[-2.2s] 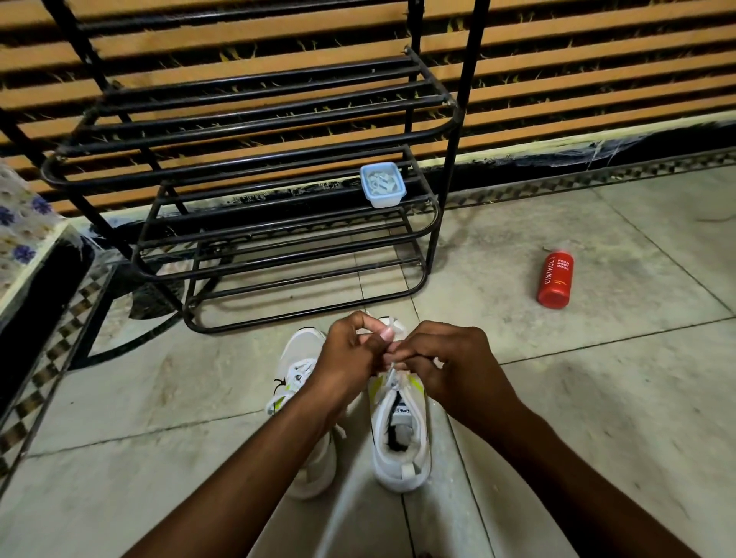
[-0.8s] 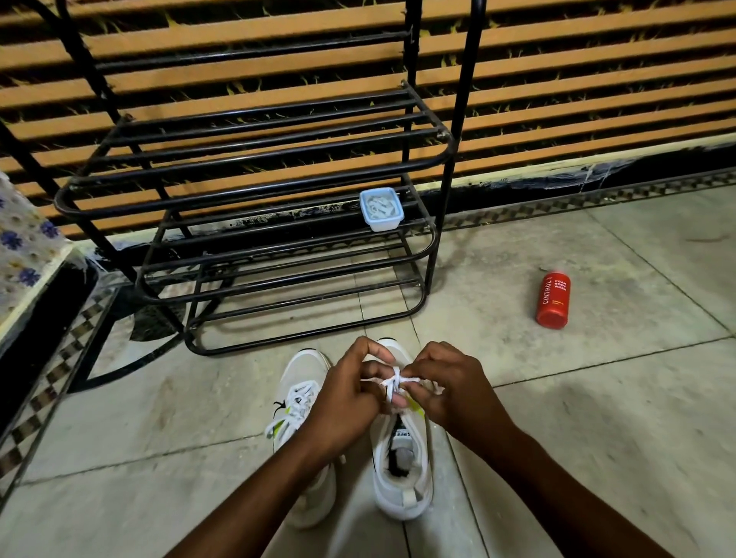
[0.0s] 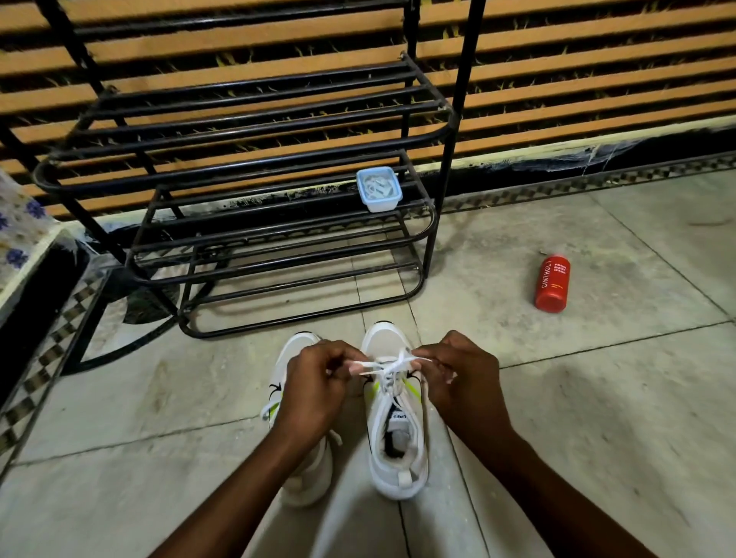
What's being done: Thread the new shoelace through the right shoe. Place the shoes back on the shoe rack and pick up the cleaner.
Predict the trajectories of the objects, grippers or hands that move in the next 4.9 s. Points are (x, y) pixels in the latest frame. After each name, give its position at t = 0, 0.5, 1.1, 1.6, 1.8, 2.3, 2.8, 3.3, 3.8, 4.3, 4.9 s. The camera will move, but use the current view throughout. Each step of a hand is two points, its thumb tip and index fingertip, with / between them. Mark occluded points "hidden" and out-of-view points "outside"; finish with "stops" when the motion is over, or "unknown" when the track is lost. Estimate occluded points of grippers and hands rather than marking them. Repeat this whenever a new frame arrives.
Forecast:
white sneaker (left foot): (299, 416) (299, 416) (299, 416) (299, 416) (299, 416) (299, 416) (285, 426) (262, 395) (178, 323) (174, 160) (216, 107)
white sneaker (right foot): (394, 412) (394, 412) (394, 412) (394, 412) (394, 412) (394, 412) (384, 404) (375, 381) (361, 296) (336, 153) (311, 101)
white shoelace: (390, 367) (389, 387) (389, 392) (389, 392) (389, 392) (300, 57) stops
left hand: (354, 368)/(368, 366) (306, 392)/(320, 386) (303, 388)/(312, 387) (305, 387)/(312, 386) (306, 392)/(316, 389) (334, 442)/(323, 444) (310, 472)/(330, 454) (268, 448)/(295, 411) (165, 380)/(217, 347) (124, 180)/(193, 130) (211, 101)/(224, 67)
right hand: (421, 359)/(414, 355) (474, 393)/(464, 391) (480, 409)/(465, 406) (478, 411)/(463, 407) (479, 408)/(463, 407) (415, 456)/(413, 449) (418, 469)/(409, 453) (376, 427)/(382, 393) (329, 353)/(410, 311) (285, 164)/(354, 106) (277, 85)/(293, 64)

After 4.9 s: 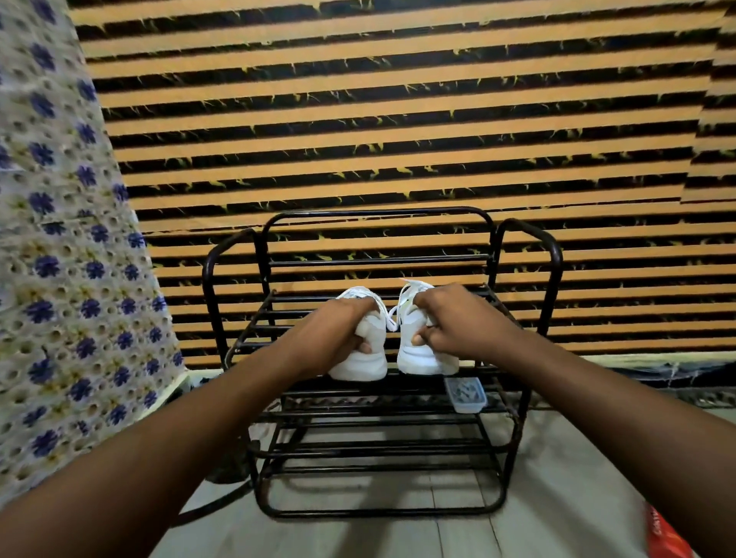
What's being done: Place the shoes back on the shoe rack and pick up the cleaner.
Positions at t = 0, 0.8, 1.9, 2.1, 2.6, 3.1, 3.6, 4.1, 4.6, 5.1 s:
white sneaker (left foot): (360, 335) (365, 328) (353, 311) stops
white sneaker (right foot): (423, 331) (417, 321) (410, 310) stops
red pump bottle: (665, 534) (665, 534) (665, 534) (665, 534) (669, 519) (660, 478) outside outside outside outside
left hand: (367, 342)/(381, 323) (370, 330)/(378, 289) (633, 474)/(623, 448) (639, 504)/(631, 479) (689, 539)/(661, 529) (673, 507)/(658, 494) outside outside outside outside
right hand: (412, 335)/(425, 323) (417, 322)/(422, 283) (669, 459)/(667, 451) (676, 483)/(675, 476) (685, 517)/(681, 514) (659, 463)/(669, 470) outside outside outside unknown

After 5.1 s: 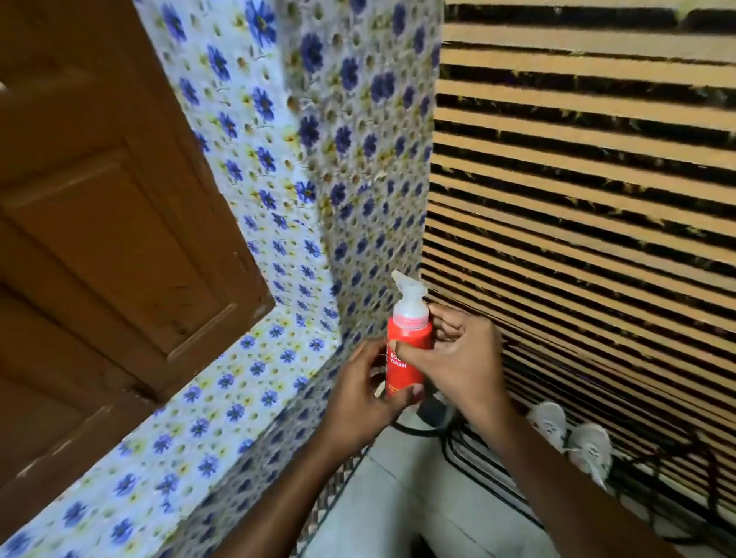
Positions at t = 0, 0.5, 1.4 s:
red pump bottle: (408, 347) (284, 312) (277, 313)
left hand: (422, 383)/(402, 337) (291, 336)/(283, 310) (277, 327)/(276, 317)
right hand: (394, 351)/(417, 308) (267, 310)/(286, 287) (266, 316)/(275, 302)

